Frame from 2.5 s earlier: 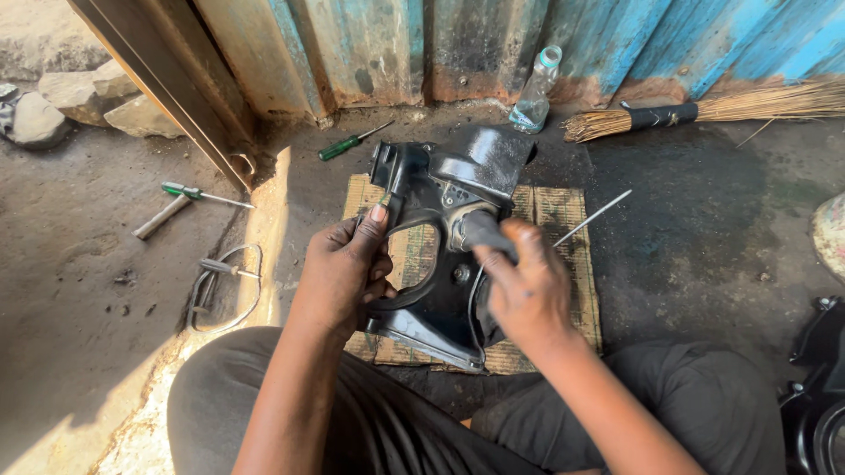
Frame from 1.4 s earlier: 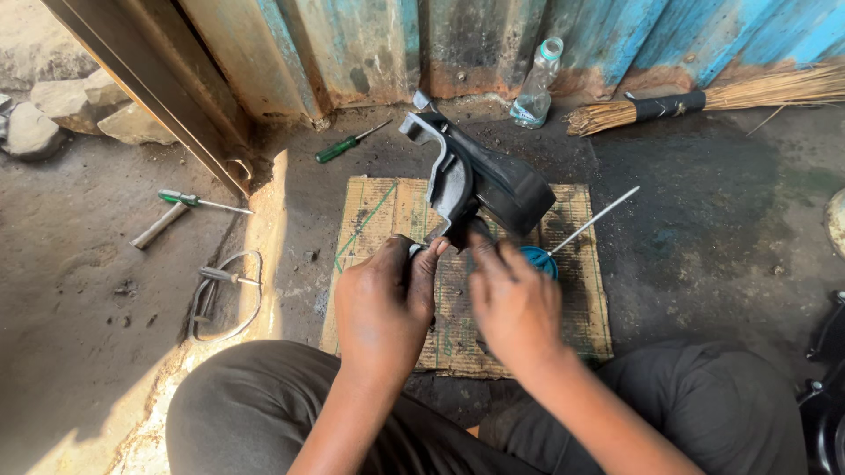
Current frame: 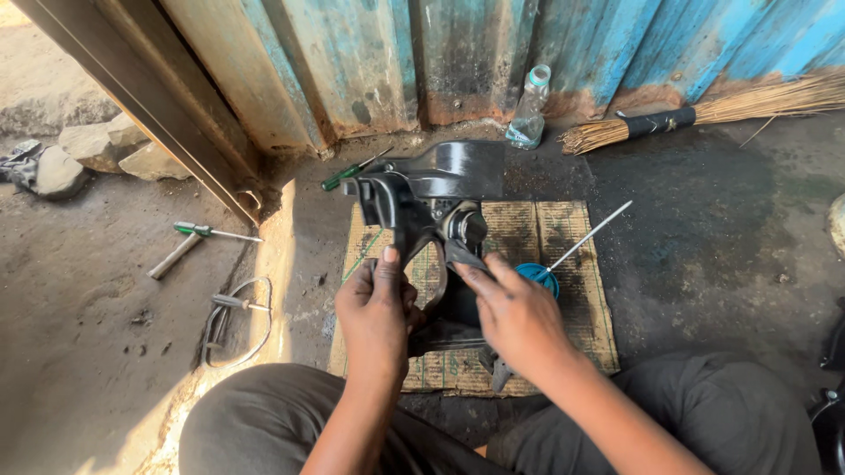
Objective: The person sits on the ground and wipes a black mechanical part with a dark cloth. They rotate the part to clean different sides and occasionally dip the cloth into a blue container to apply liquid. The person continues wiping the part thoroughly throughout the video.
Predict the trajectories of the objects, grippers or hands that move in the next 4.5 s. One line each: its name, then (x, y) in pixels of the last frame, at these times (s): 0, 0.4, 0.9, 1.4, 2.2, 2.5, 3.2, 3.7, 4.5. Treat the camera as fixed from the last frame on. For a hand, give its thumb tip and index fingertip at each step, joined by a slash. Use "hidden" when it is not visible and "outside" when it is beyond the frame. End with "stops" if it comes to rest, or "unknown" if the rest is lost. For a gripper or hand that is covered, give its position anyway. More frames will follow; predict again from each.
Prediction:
black metal engine cover: (429, 224) (445, 230) (451, 228) (455, 231) (459, 221) (474, 194) (474, 204) (445, 220) (468, 219)
dark grey cloth: (467, 261) (482, 267) (513, 315) (521, 341) (525, 333) (518, 334) (527, 314) (499, 274) (505, 266)
left hand: (390, 248)/(400, 282) (403, 251)/(419, 285) (397, 252)/(418, 286) (392, 253)/(413, 284) (394, 260)/(399, 301) (438, 280)/(430, 301) (404, 264)/(417, 297) (375, 246)/(406, 278) (411, 254)/(430, 289)
right hand: (480, 295)/(463, 261) (486, 296)/(474, 257) (509, 290)/(502, 260) (523, 283)/(514, 262) (524, 274)/(512, 244) (528, 266)/(513, 237) (543, 265)/(532, 261) (518, 283)/(505, 259) (516, 294)/(504, 260)

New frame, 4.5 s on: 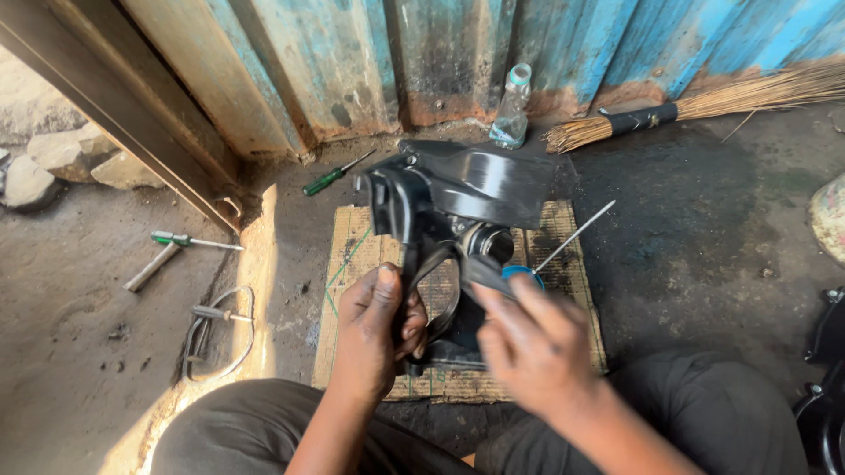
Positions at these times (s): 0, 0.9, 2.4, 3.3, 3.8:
black metal engine cover: (446, 227) (474, 212) (454, 214) (403, 217) (441, 208)
dark grey cloth: (486, 277) (485, 361) (477, 355) (469, 425) (439, 307)
left hand: (387, 267)/(409, 302) (438, 278)/(431, 304) (414, 273)/(413, 308) (340, 264)/(376, 290) (388, 254)/(401, 285)
right hand: (498, 306)/(484, 271) (489, 292)/(476, 258) (477, 297)/(465, 264) (461, 335)/(451, 293) (445, 341)/(428, 308)

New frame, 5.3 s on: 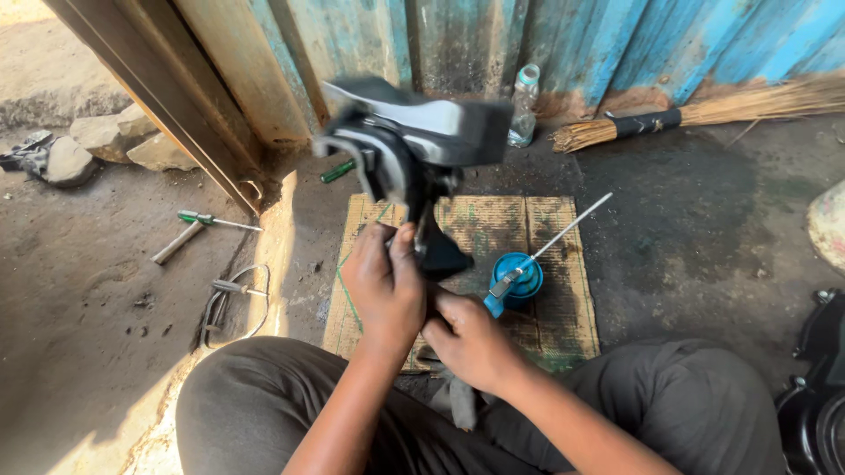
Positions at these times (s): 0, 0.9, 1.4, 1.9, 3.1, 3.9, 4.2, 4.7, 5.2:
black metal engine cover: (416, 158) (452, 162) (472, 193) (467, 174) (488, 156) (481, 182) (478, 179) (463, 166) (426, 171)
dark grey cloth: (456, 389) (506, 337) (491, 345) (480, 400) (482, 390) (487, 337) (476, 337) (474, 350) (479, 357)
left hand: (407, 229)/(402, 246) (417, 233)/(414, 255) (442, 238)/(421, 261) (437, 246)/(416, 251) (456, 251)/(420, 262) (453, 245)/(425, 260) (452, 248)/(422, 260) (452, 250)/(421, 263) (399, 213)/(396, 244)
right hand: (425, 322)/(405, 288) (518, 259)/(494, 258) (465, 283)/(455, 244) (456, 322)/(441, 304) (468, 322)/(435, 292) (491, 263)/(485, 226) (474, 277)/(473, 236) (475, 273)/(463, 246) (480, 281)/(470, 241)

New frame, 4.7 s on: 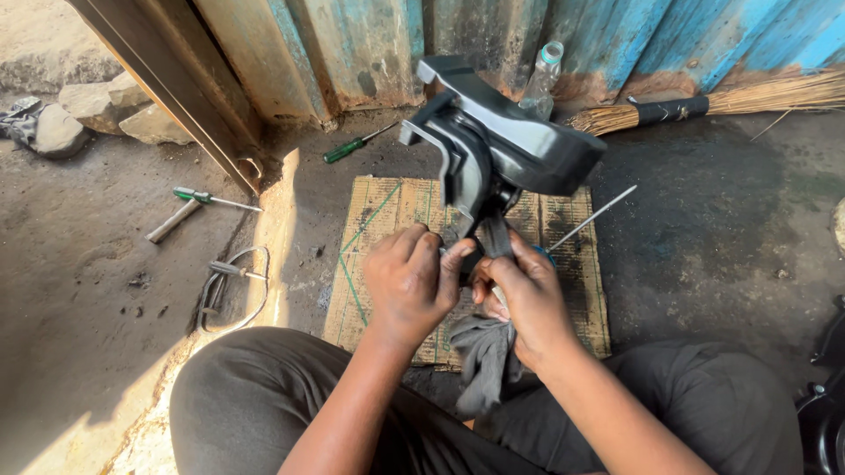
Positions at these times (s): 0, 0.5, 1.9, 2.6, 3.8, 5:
black metal engine cover: (488, 148) (447, 151) (446, 217) (428, 205) (446, 220) (482, 170)
dark grey cloth: (486, 346) (493, 356) (489, 345) (470, 329) (491, 355) (488, 339)
left hand: (470, 241)/(436, 254) (415, 198)/(408, 231) (435, 210)/(435, 247) (435, 212)/(434, 248) (451, 218)/(449, 250) (432, 211)/(430, 222)
right hand: (490, 265)/(478, 234) (498, 275)/(488, 230) (471, 274)/(451, 249) (477, 295)/(455, 275) (477, 272)/(460, 245) (475, 281)/(443, 246)

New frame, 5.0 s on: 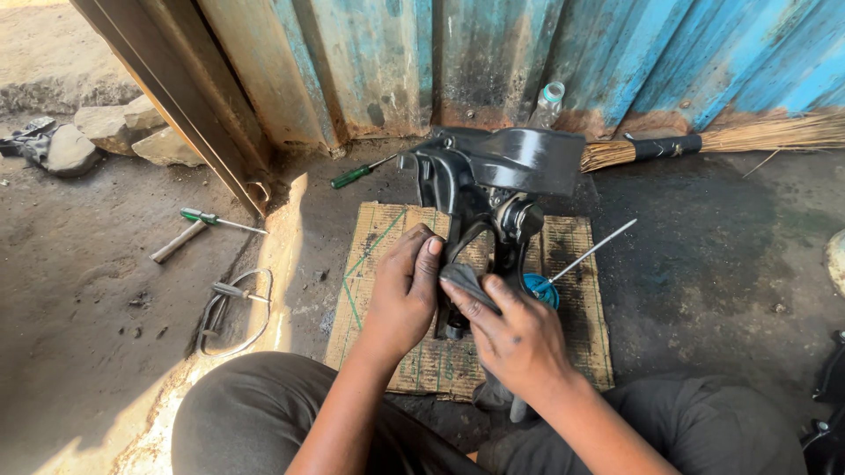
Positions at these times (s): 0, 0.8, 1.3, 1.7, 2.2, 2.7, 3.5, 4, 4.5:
black metal engine cover: (486, 205) (500, 214) (452, 217) (505, 243) (505, 245) (507, 245) (479, 236) (463, 245) (469, 251)
dark grey cloth: (491, 369) (517, 377) (533, 353) (513, 381) (503, 393) (517, 377) (491, 344) (489, 366) (520, 317)
left hand: (438, 243)/(435, 253) (458, 259)/(454, 275) (385, 227)/(407, 250) (443, 245)/(458, 271) (449, 247)/(454, 272) (442, 246)/(449, 278) (430, 240)/(434, 272) (407, 236)/(420, 275) (415, 234)/(429, 271)
right hand: (478, 311)/(447, 277) (522, 287)/(507, 233) (579, 291)/(609, 237) (489, 295)/(462, 241) (482, 307)/(476, 255) (493, 294)/(491, 242) (525, 284)/(519, 277) (471, 353)/(475, 337) (558, 293)/(539, 291)

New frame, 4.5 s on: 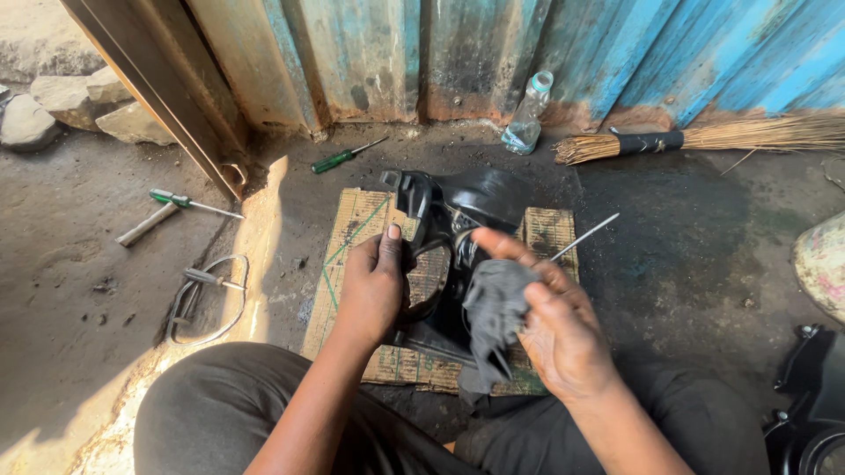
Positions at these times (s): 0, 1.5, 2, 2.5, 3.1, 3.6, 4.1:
black metal engine cover: (449, 244) (478, 248) (472, 248) (482, 246) (480, 248) (487, 234) (479, 245)
dark grey cloth: (496, 314) (468, 278) (485, 278) (485, 273) (487, 289) (489, 341) (531, 324)
left hand: (393, 225)/(407, 264) (434, 248)/(436, 277) (435, 249)/(437, 270) (438, 256)/(440, 278) (439, 259)/(436, 286) (445, 270)/(441, 279) (476, 309)/(448, 298)
right hand: (535, 291)/(516, 288) (460, 260)/(465, 257) (468, 252)/(471, 243) (463, 266)/(470, 259) (473, 263)/(477, 255) (485, 264)/(489, 257) (581, 230)/(582, 226)

